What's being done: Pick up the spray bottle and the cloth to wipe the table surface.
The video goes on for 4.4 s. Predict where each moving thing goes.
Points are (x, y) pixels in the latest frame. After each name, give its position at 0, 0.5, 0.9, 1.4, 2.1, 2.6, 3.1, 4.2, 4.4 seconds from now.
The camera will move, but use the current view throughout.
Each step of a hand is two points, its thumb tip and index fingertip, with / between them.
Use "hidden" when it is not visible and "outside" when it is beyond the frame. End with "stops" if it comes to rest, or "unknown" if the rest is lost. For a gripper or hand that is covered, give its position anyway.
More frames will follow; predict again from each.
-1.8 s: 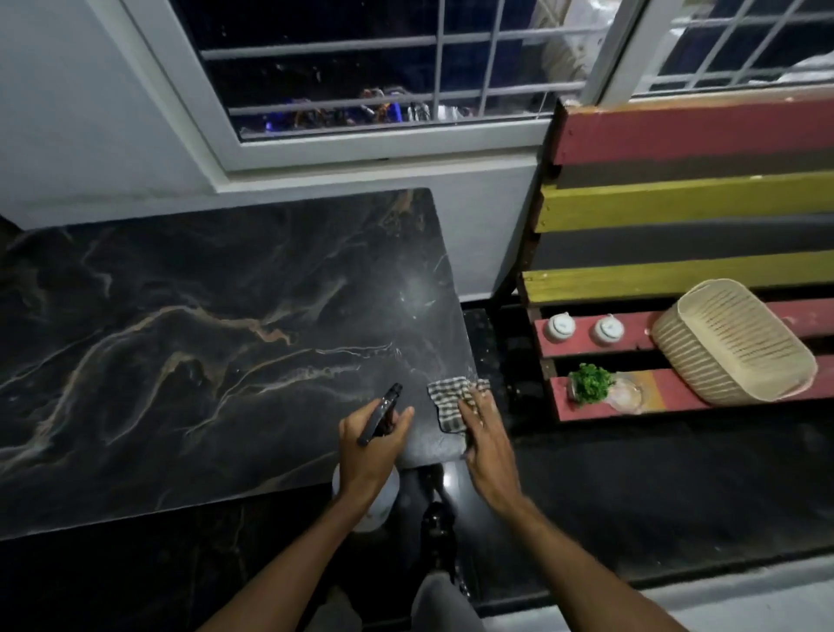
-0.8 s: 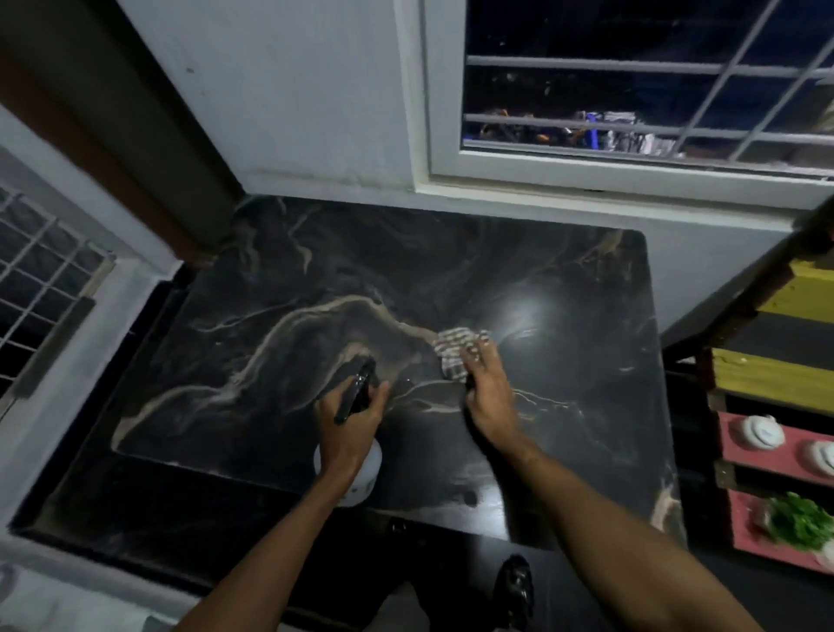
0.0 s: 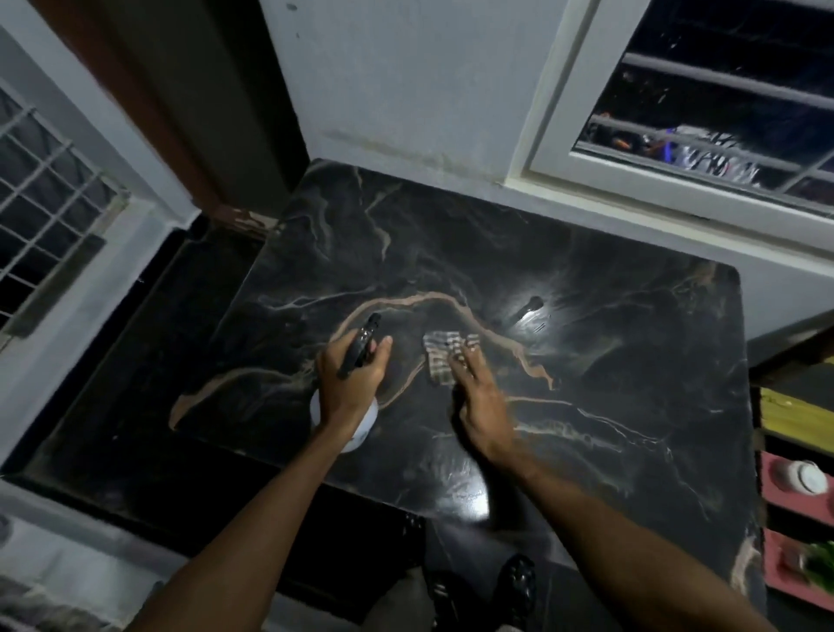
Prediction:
white spray bottle with black nozzle: (349, 388) (279, 429) (226, 423) (197, 409) (387, 378) (544, 358) (630, 358) (644, 306) (594, 304)
checkered cloth: (448, 356) (346, 449) (311, 390) (265, 311) (544, 297) (618, 319) (716, 326) (702, 256) (601, 264)
left hand: (385, 339)/(372, 365) (311, 369)/(303, 393) (256, 359)/(250, 386) (225, 346)/(222, 368) (422, 331)/(417, 345) (575, 317)/(574, 332) (661, 320)/(656, 340) (673, 268)/(669, 284) (621, 263)/(616, 280)
right hand: (463, 388)/(452, 353) (371, 469)/(344, 438) (354, 404)/(316, 375) (295, 341)/(269, 309) (545, 344)/(539, 302) (647, 349)/(630, 311) (736, 366)/(724, 327) (705, 278)/(700, 258) (623, 281)/(602, 258)

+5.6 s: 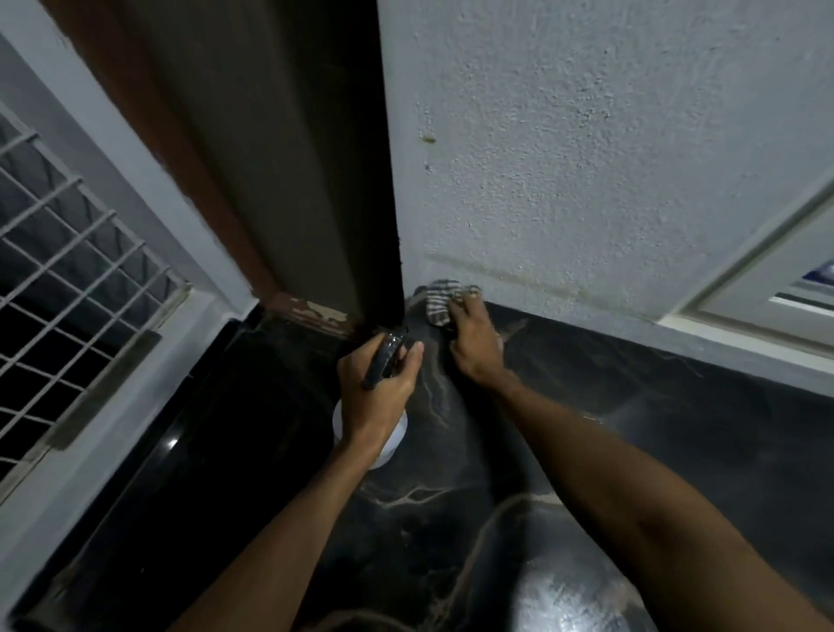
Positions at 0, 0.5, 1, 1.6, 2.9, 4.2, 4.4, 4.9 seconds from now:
white spray bottle with black nozzle: (374, 404) (374, 497) outside outside outside outside outside outside
checkered cloth: (447, 301) (481, 405) (833, 627) (662, 582) outside outside outside outside
left hand: (416, 343)/(404, 369) (420, 415)/(403, 451) (788, 604)/outside (701, 622)/outside outside outside outside outside
right hand: (459, 340)/(453, 301) (513, 456)/(490, 403) outside (709, 624)/(673, 565) outside outside outside outside

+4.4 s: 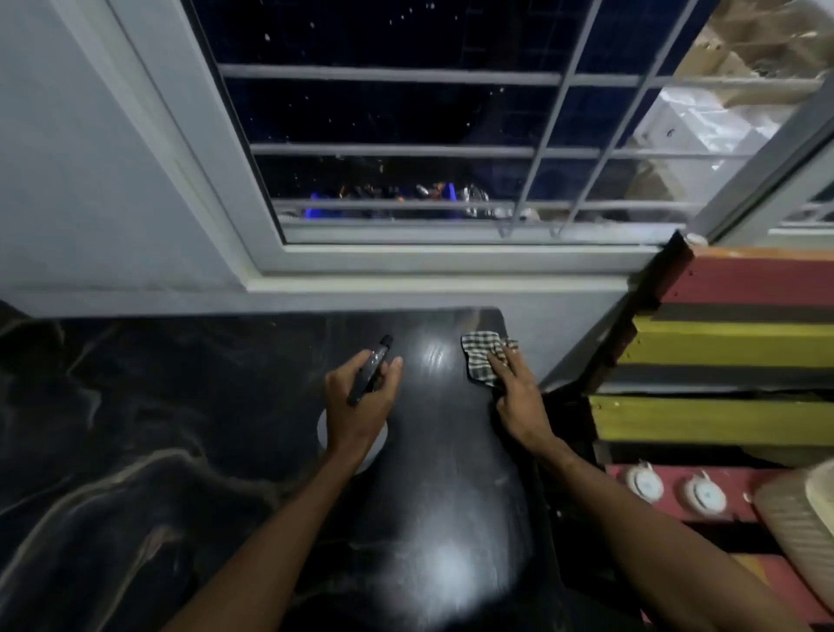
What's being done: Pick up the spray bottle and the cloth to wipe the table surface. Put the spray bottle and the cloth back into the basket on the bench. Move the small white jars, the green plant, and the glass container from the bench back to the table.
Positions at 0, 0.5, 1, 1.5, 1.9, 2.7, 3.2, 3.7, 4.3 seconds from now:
white spray bottle with black nozzle: (357, 409) (494, 572) outside outside outside outside stops
checkered cloth: (486, 356) (563, 589) outside outside outside outside stops
small white ceramic jar with handle: (644, 483) (644, 483) (644, 483) (644, 483) (647, 485) (653, 488) (648, 485) (358, 518) (75, 495)
small white ceramic jar with handle: (704, 495) (704, 495) (704, 495) (704, 495) (704, 496) (704, 497) (717, 496) (543, 510) (289, 477)
left hand: (395, 361)/(380, 386) (527, 502)/(512, 544) outside outside outside (670, 518)/(643, 470) (671, 505)/(648, 473) (404, 532)/(366, 505) (111, 512)/(78, 483)
right hand: (511, 404)/(494, 357) outside/(577, 584) outside outside outside (707, 523)/(733, 494) (707, 506)/(728, 487) (519, 538)/(545, 504) (257, 505)/(288, 473)

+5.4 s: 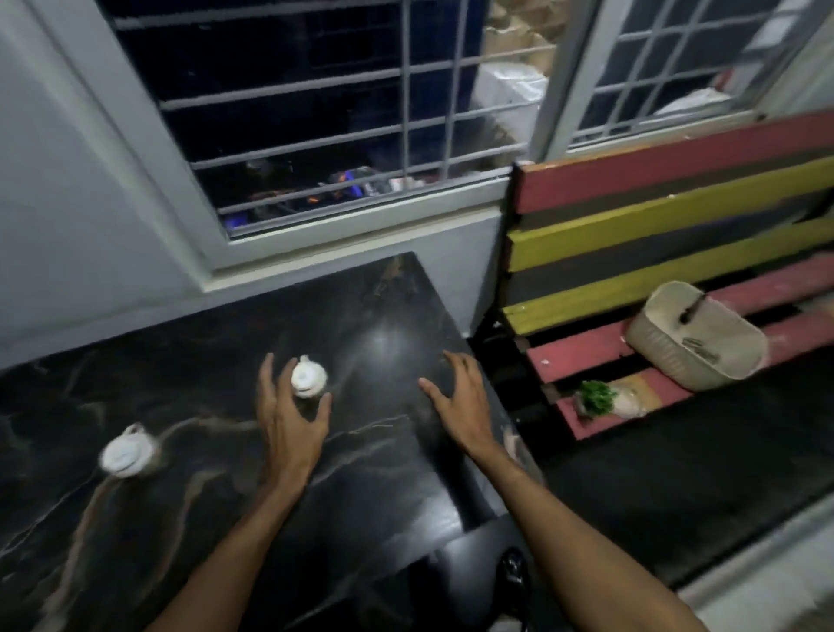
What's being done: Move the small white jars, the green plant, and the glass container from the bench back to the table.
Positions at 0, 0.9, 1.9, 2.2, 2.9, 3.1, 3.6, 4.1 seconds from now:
small green potted plant: (594, 399) (598, 398) (400, 309) (214, 337) (209, 353) (210, 353) (210, 353) (189, 360)
round clear glass dish: (627, 403) (625, 397) (471, 375) (303, 435) (238, 494) (239, 494) (241, 495) (231, 501)
left hand: (326, 396)/(294, 363) (614, 418)/(596, 383) (416, 333)/(396, 313) (233, 368)/(208, 343) (223, 377)/(208, 368) (224, 377)/(208, 366) (227, 384)/(205, 365) (187, 416)/(152, 383)
right hand: (423, 381)/(446, 355) (637, 400)/(643, 391) (494, 372)/(488, 358) (333, 428)/(326, 417) (268, 480)/(259, 468) (268, 483)/(257, 464) (267, 485)/(264, 461) (253, 461)/(262, 434)

